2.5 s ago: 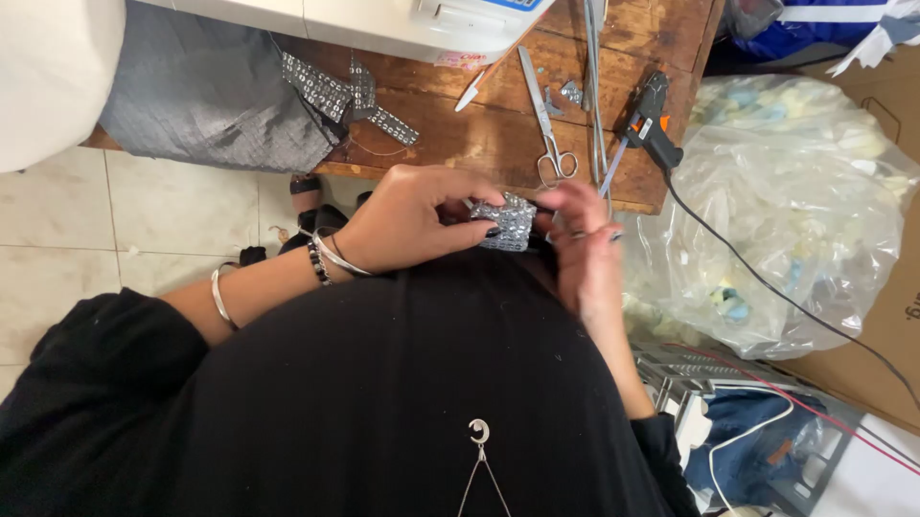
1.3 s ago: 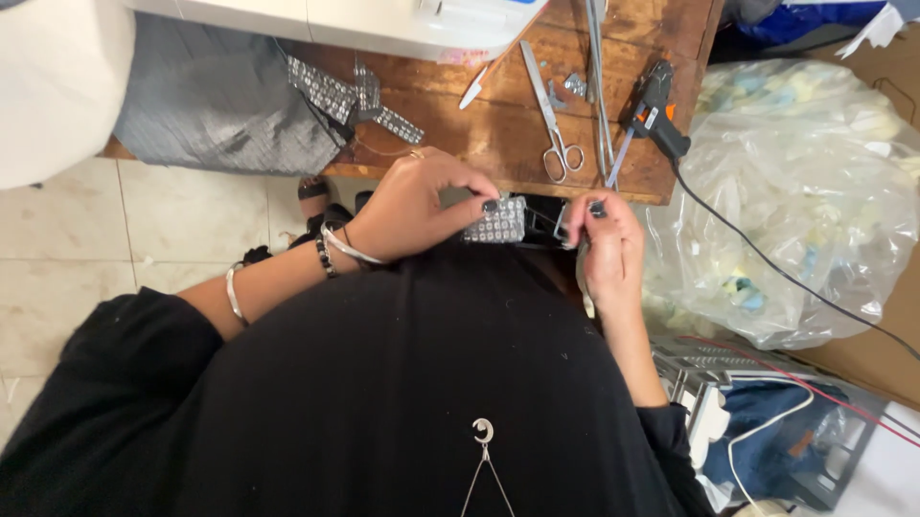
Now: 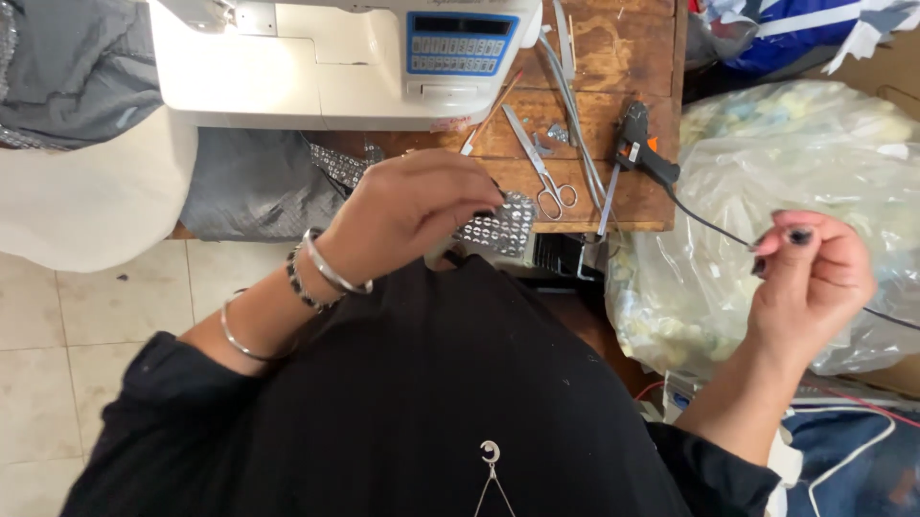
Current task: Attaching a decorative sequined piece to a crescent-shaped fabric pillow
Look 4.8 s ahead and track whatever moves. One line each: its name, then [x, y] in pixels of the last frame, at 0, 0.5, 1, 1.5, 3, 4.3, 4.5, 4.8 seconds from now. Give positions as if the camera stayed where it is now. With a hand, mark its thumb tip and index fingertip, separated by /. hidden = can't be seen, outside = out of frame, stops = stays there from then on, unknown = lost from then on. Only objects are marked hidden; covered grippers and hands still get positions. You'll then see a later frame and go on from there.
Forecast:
small silver sequined piece: [499, 225] [551, 242] [540, 236] [546, 229] [569, 198] [548, 204] stops
left hand: [479, 204]/[499, 201] [524, 235]/[536, 238] [521, 234]/[517, 239] [521, 234]/[524, 230] [549, 240]/[531, 213] [545, 214]/[539, 220] [551, 228]/[544, 214] [529, 203]/[521, 212]
right hand: [805, 220]/[782, 222] [565, 254]/[574, 230] [666, 259]/[686, 259] [521, 260]/[565, 185] [553, 223]/[582, 159] [538, 228]/[608, 160] [536, 224]/[612, 164] [540, 222]/[607, 168]

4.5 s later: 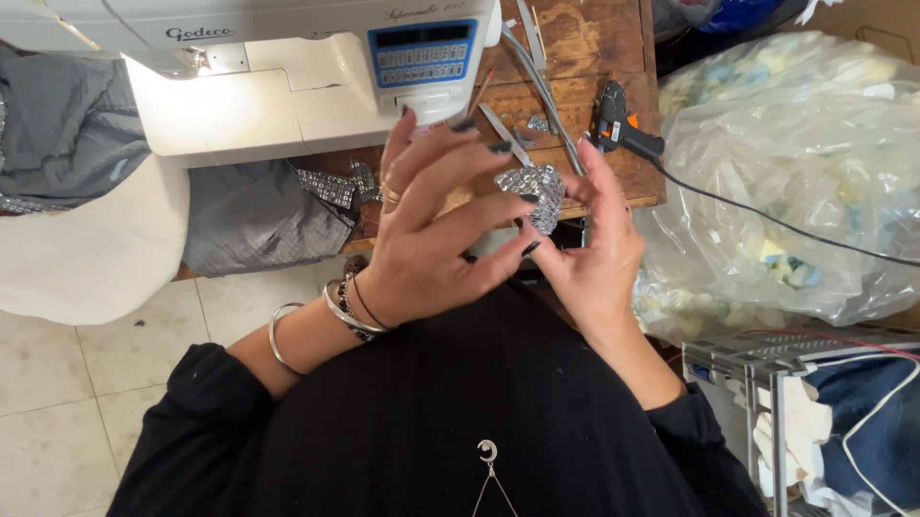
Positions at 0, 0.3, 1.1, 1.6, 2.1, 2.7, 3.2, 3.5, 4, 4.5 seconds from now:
small silver sequined piece: [533, 195] [531, 198] [530, 241] [524, 190] [536, 204] [525, 207] [507, 191] [504, 190] [527, 184] [496, 220]
left hand: [536, 220]/[526, 208] [512, 199]/[506, 208] [511, 251]/[526, 136] [513, 223]/[515, 140] [534, 247]/[534, 171] [516, 236]/[500, 151] [500, 224]/[482, 141] [484, 206]/[491, 188] [495, 241]/[512, 221] [499, 257]/[492, 193]
right hand: [524, 218]/[589, 150] [529, 215]/[584, 154] [530, 261]/[537, 172] [623, 219]/[630, 201] [569, 263]/[610, 168] [586, 355]/[570, 213] [729, 285]/[666, 287] [650, 201]/[648, 202] [521, 224]/[529, 164] [554, 195]/[513, 187]

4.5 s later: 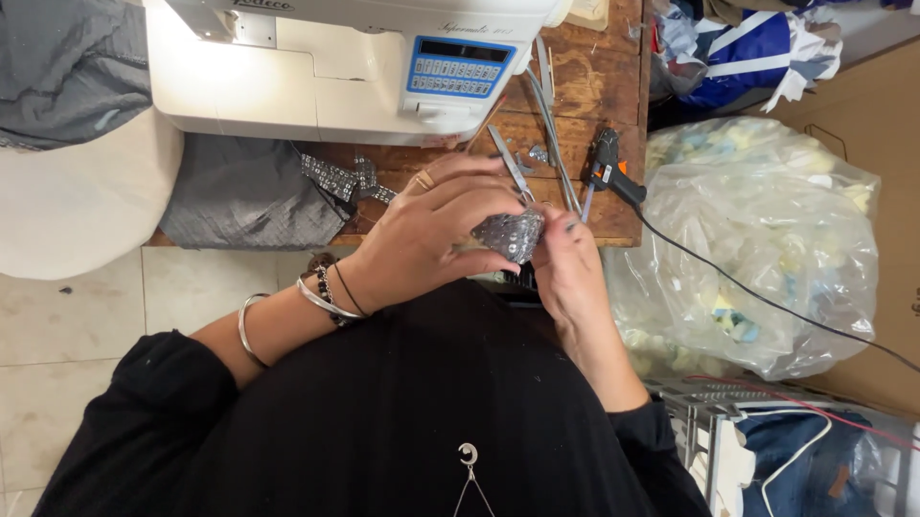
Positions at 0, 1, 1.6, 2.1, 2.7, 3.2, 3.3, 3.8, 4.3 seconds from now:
small silver sequined piece: [509, 234] [513, 219] [524, 204] [534, 180] [258, 261] [78, 263] [72, 258] [96, 260] [139, 237]
left hand: [515, 268]/[516, 208] [534, 253]/[518, 171] [514, 216]/[554, 210] [268, 197]/[298, 184] [221, 304]/[207, 244] [58, 287]/[81, 232] [46, 271]/[83, 231] [60, 262]/[118, 257] outside
right hand: [565, 220]/[523, 207] [559, 336]/[560, 214] [522, 255]/[576, 154] [517, 205]/[566, 142] [312, 200]/[274, 239] [124, 320]/[160, 227] [53, 354]/[57, 239] [67, 404]/[126, 276] [130, 247]/[157, 194]

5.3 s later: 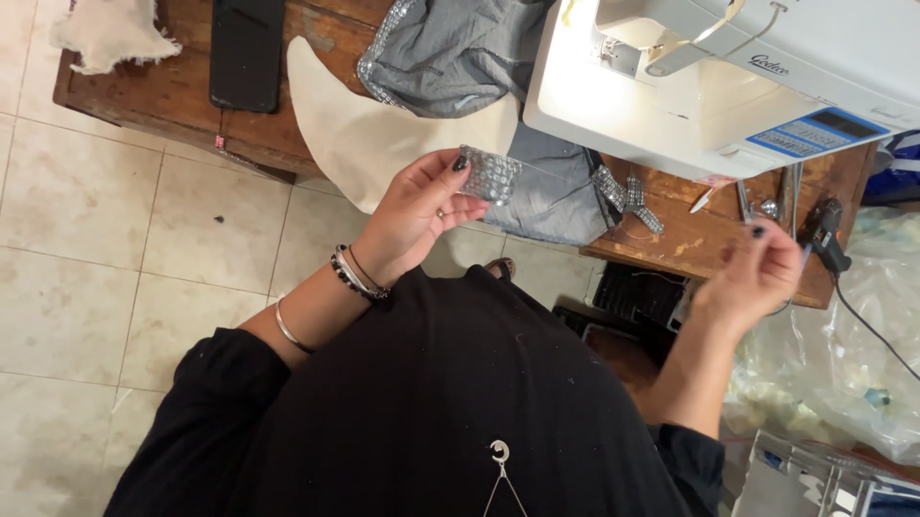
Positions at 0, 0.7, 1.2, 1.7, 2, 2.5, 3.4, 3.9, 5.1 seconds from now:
small silver sequined piece: [489, 175] [516, 195] [521, 193] [543, 199] [551, 206] [483, 216] [407, 88] [407, 98] [398, 62]
cream crescent fabric pillow: [381, 148] [381, 148] [381, 148] [381, 148] [381, 148] [381, 148] [398, 167] [375, 164] [369, 104]
left hand: [465, 169]/[473, 166] [502, 184]/[505, 185] [498, 185]/[502, 191] [527, 231]/[524, 193] [482, 231]/[479, 222] [485, 232]/[495, 171] [399, 110]/[419, 72] [387, 123]/[421, 79] [387, 86]/[411, 35]
right hand: [754, 225]/[760, 235] [544, 220]/[532, 166] [597, 298]/[655, 172] [536, 230]/[562, 169] [585, 223]/[545, 191] [520, 237]/[495, 195] [438, 185]/[439, 166] [385, 171]/[411, 132] [410, 81]/[418, 67]

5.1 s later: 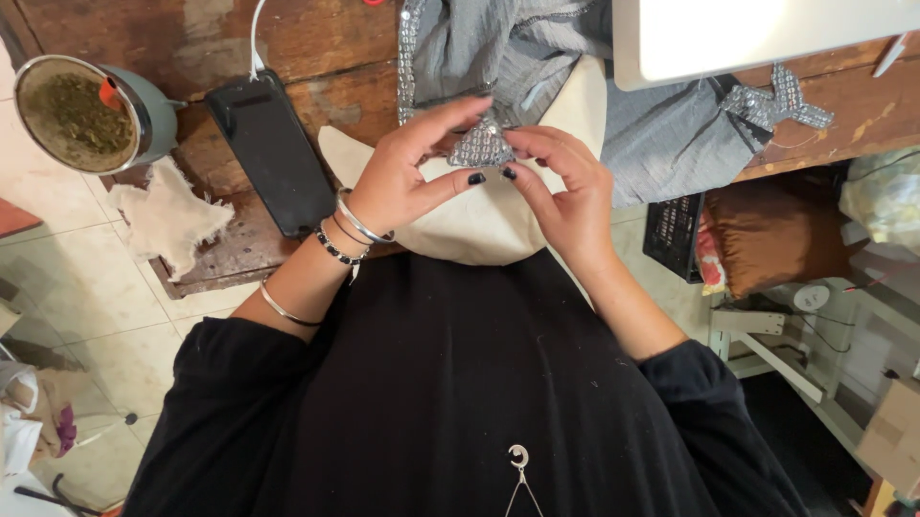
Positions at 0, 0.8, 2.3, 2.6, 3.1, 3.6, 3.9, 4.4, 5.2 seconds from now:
small silver sequined piece: [482, 145] [480, 139] [477, 127] [479, 125] [476, 128] [478, 132] [486, 141] [484, 118] [510, 224]
cream crescent fabric pillow: [474, 215] [468, 211] [467, 214] [467, 214] [467, 214] [488, 210] [497, 212] [495, 210] [481, 214]
gray fabric with sequin trim: [503, 50] [503, 50] [503, 50] [503, 50] [503, 50] [503, 50] [503, 50] [503, 50] [544, 41]
left hand: [479, 174]/[485, 104] [465, 167]/[486, 111] [459, 161]/[446, 94] [464, 142]/[460, 118] [455, 139]/[453, 139] [459, 145]/[453, 143] [470, 158]/[462, 153] [458, 175]/[439, 142] [479, 78]/[471, 74]
right hand: [507, 164]/[508, 140] [516, 196]/[507, 166] [498, 141]/[494, 110] [491, 142]/[494, 107] [492, 148]/[493, 113] [633, 125]/[635, 120] [540, 161]/[542, 129] [511, 127]/[489, 93] [522, 245]/[507, 193]

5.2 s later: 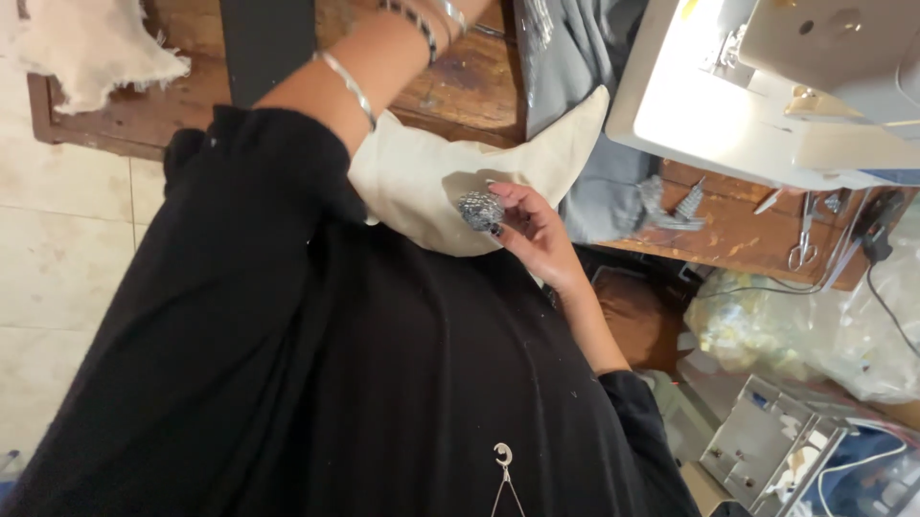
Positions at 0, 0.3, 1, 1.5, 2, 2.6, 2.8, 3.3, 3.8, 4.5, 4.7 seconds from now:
small silver sequined piece: [482, 211] [524, 197] [583, 166] [478, 97] [466, 113] [458, 114] [459, 114] [466, 116] stops
gray fabric with sequin trim: [575, 65] [561, 37] stops
left hand: [503, 71]/[498, 64] [465, 76]/[476, 59] [460, 127]/[452, 130] [443, 133]/[437, 94] [445, 134]/[445, 91] [449, 124]/[446, 97] [444, 126]/[446, 109] [447, 135]/[453, 97] [445, 129]/[450, 109] stops
right hand: [485, 234]/[490, 182] [527, 214]/[535, 174] [586, 191]/[608, 150] [499, 117]/[482, 70] [474, 150]/[470, 75] [463, 136]/[466, 85] [466, 137]/[467, 89] [461, 138]/[471, 81] [470, 147]/[486, 111] [476, 140]/[479, 110] [484, 148]/[504, 93]

